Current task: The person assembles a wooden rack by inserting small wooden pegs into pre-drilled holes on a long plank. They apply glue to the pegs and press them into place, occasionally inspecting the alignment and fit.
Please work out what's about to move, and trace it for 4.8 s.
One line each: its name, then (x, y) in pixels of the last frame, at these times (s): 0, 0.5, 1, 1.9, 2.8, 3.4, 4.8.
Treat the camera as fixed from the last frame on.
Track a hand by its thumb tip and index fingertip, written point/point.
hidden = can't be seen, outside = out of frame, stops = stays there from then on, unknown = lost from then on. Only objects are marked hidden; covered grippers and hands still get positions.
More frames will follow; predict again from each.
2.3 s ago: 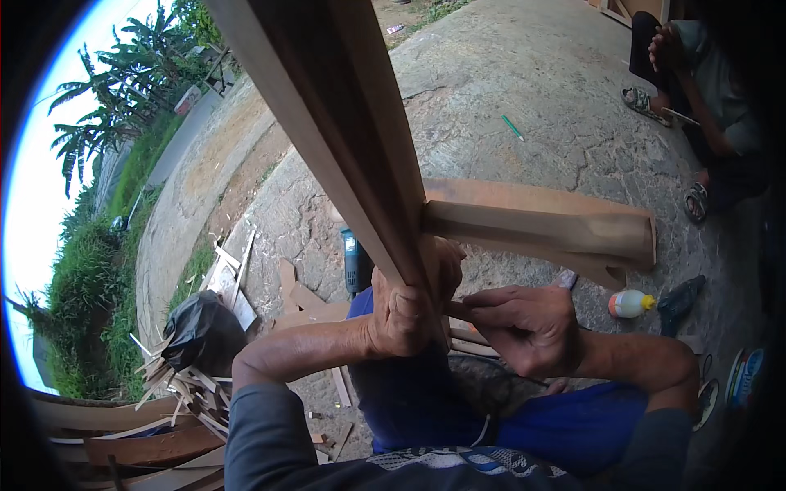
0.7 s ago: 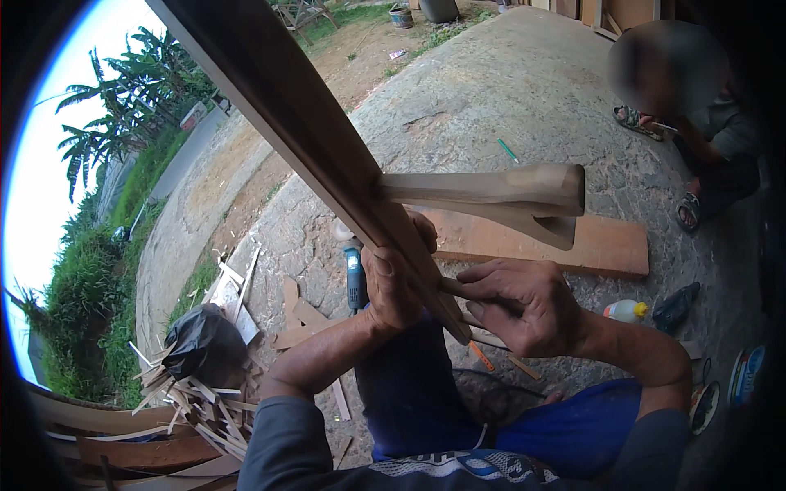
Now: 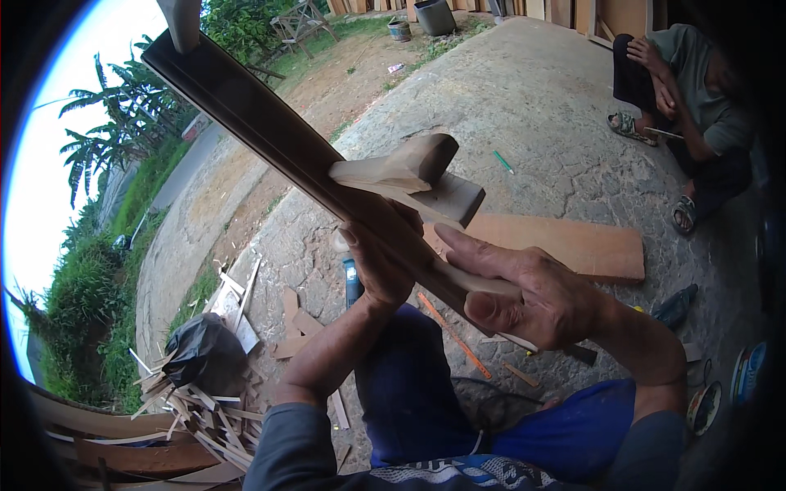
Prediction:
wooden rack with Y-shaped pegs: (375, 227) (416, 191) (449, 204) (496, 224) (504, 221) (505, 221) (490, 210)
left hand: (322, 232)/(387, 199) (360, 124)/(402, 112) (436, 130)/(453, 137) (492, 136)/(513, 134) (494, 142)/(509, 144) (500, 144)/(513, 149) (482, 164)/(497, 166)
right hand: (474, 310)/(454, 236) (551, 186)/(486, 147) (474, 166)/(485, 116) (477, 146)/(494, 128) (478, 140)/(489, 140) (480, 138)/(491, 140) (532, 117)/(543, 102)

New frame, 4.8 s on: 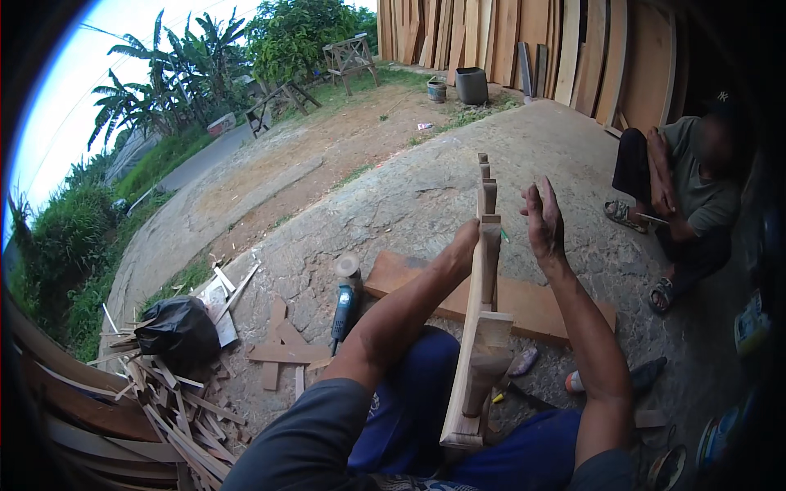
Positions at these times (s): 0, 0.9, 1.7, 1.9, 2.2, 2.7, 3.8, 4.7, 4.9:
wooden rack with Y-shaped pegs: (483, 264) (450, 181) (461, 181) (466, 185) (467, 181) (462, 181) (466, 184) (467, 185) (460, 186)
left hand: (484, 224)/(497, 228) (397, 177)/(416, 181) (424, 173)/(424, 175) (428, 173)/(431, 176) (426, 175)/(432, 177) (424, 174)/(431, 176) (428, 176)/(435, 181) (428, 177)/(435, 182) (420, 181)/(423, 185)
right hand: (533, 188)/(545, 179) (538, 228)/(535, 226) (501, 150)/(498, 149) (495, 156)/(496, 143) (487, 166)/(484, 145) (482, 176)/(479, 134) (492, 175)/(477, 142) (489, 179)/(483, 141) (482, 187)/(484, 167)

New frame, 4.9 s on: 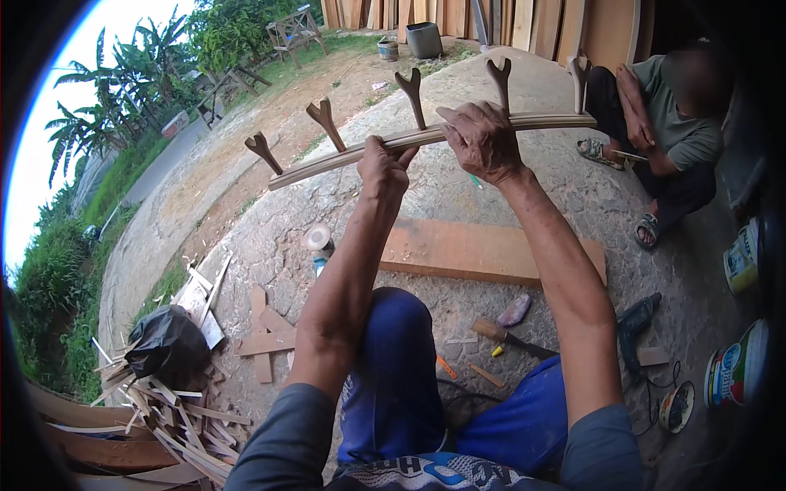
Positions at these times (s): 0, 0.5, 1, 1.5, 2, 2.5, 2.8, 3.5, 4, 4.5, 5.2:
wooden rack with Y-shaped pegs: (424, 136) (416, 154) (427, 159) (421, 160) (421, 164) (420, 163) (419, 164) (409, 153) (397, 192) (388, 201) (441, 200)
left hand: (379, 137)/(384, 140) (375, 151)/(382, 152) (398, 155)/(395, 156) (420, 139)/(389, 160) (422, 136)/(396, 167) (422, 134)/(396, 166) (418, 136)/(394, 168) (382, 146)/(389, 145) (368, 154)/(375, 151) (366, 157)/(378, 156) (423, 152)/(436, 157)
right hand: (448, 132)/(447, 111) (536, 139)/(513, 158) (533, 148)/(518, 156) (525, 150)/(511, 157) (523, 153)/(510, 161) (523, 152)/(510, 159) (521, 152)/(508, 160) (511, 150)/(503, 152) (415, 218)/(425, 202) (398, 237)/(410, 213) (445, 148)/(443, 121)

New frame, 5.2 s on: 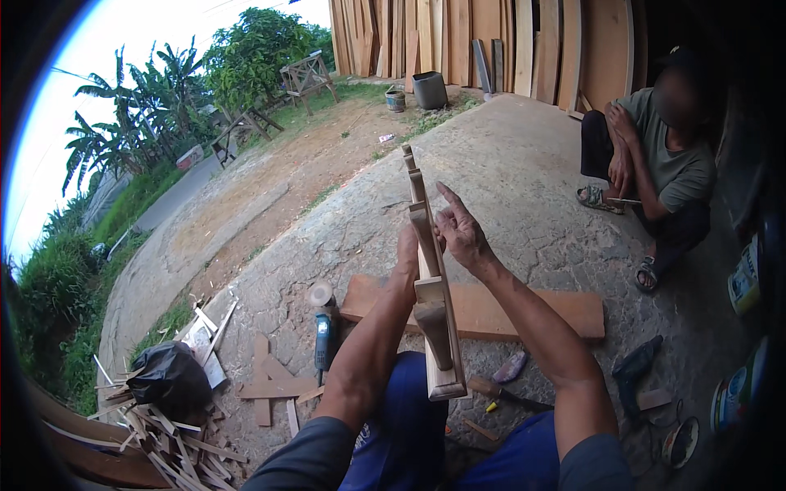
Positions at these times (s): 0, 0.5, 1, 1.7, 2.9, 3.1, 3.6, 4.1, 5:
wooden rack with Y-shaped pegs: (432, 264) (428, 264) (427, 257) (437, 258) (448, 254) (450, 269) (450, 299) (449, 306) (455, 306)
left hand: (415, 217)/(428, 222) (424, 221)/(436, 226) (423, 219)/(441, 226) (447, 218)/(459, 228) (445, 228)/(460, 233) (450, 244)/(460, 248) (447, 286)/(452, 288) (449, 288)/(452, 292) (465, 268)/(455, 292)
right hand: (435, 215)/(433, 187) (435, 226)/(431, 190) (449, 213)/(432, 198) (444, 203)/(443, 200) (458, 210)/(467, 188) (454, 235)/(461, 211) (444, 294)/(449, 275) (452, 299)/(450, 280) (448, 302)/(457, 294)

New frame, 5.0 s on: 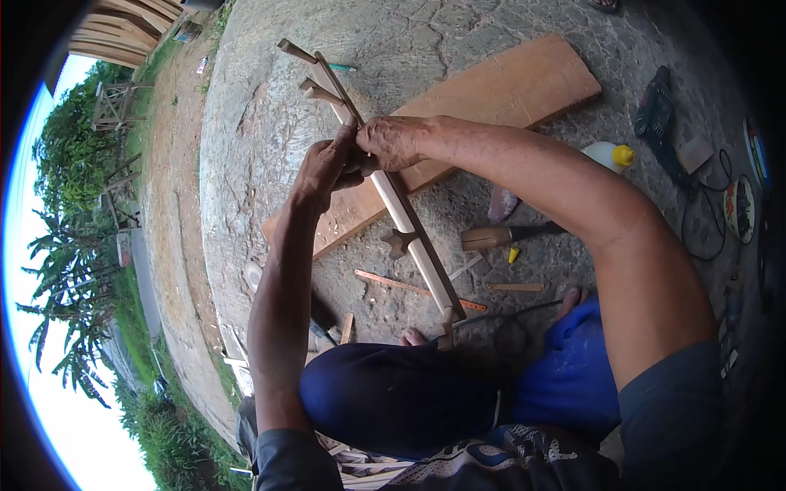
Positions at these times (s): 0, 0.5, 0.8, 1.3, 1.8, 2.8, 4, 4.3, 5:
flat tan wooden strip: (517, 287) (517, 287) (517, 287) (517, 287) (517, 287) hidden (386, 162) (385, 163) (464, 149)
left hand: (347, 123)/(365, 154) (362, 152)/(358, 166) (365, 164)/(358, 176) (364, 171)/(363, 180) (369, 163)/(364, 169) (380, 159)/(366, 173) (370, 165)/(365, 174) (371, 163)/(365, 177) (376, 160)/(363, 176)
right hand: (366, 174)/(371, 153) (404, 112)/(384, 107) (403, 127)/(380, 121) (396, 126)/(378, 117) (409, 135)/(413, 135) (499, 276)/(502, 274) (395, 161)/(401, 159) (396, 162)/(402, 159) (464, 219)/(464, 219)

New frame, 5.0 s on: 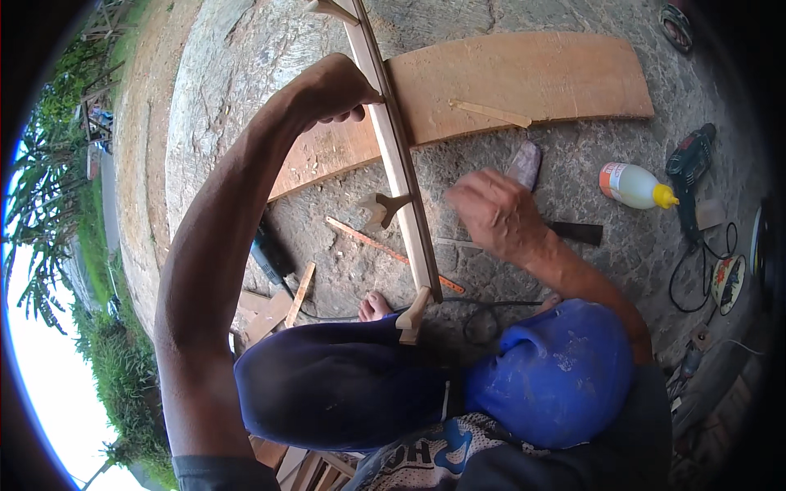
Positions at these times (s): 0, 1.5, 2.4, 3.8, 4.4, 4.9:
thin pale wood sliver: (458, 243) (393, 108) (388, 103) (399, 101) (389, 104) (389, 104)
right hand: (471, 193)/(470, 192) (406, 116)/(405, 113) (391, 104)/(399, 105) (398, 109)/(407, 113) (389, 115)/(400, 110) (388, 113)/(397, 110)

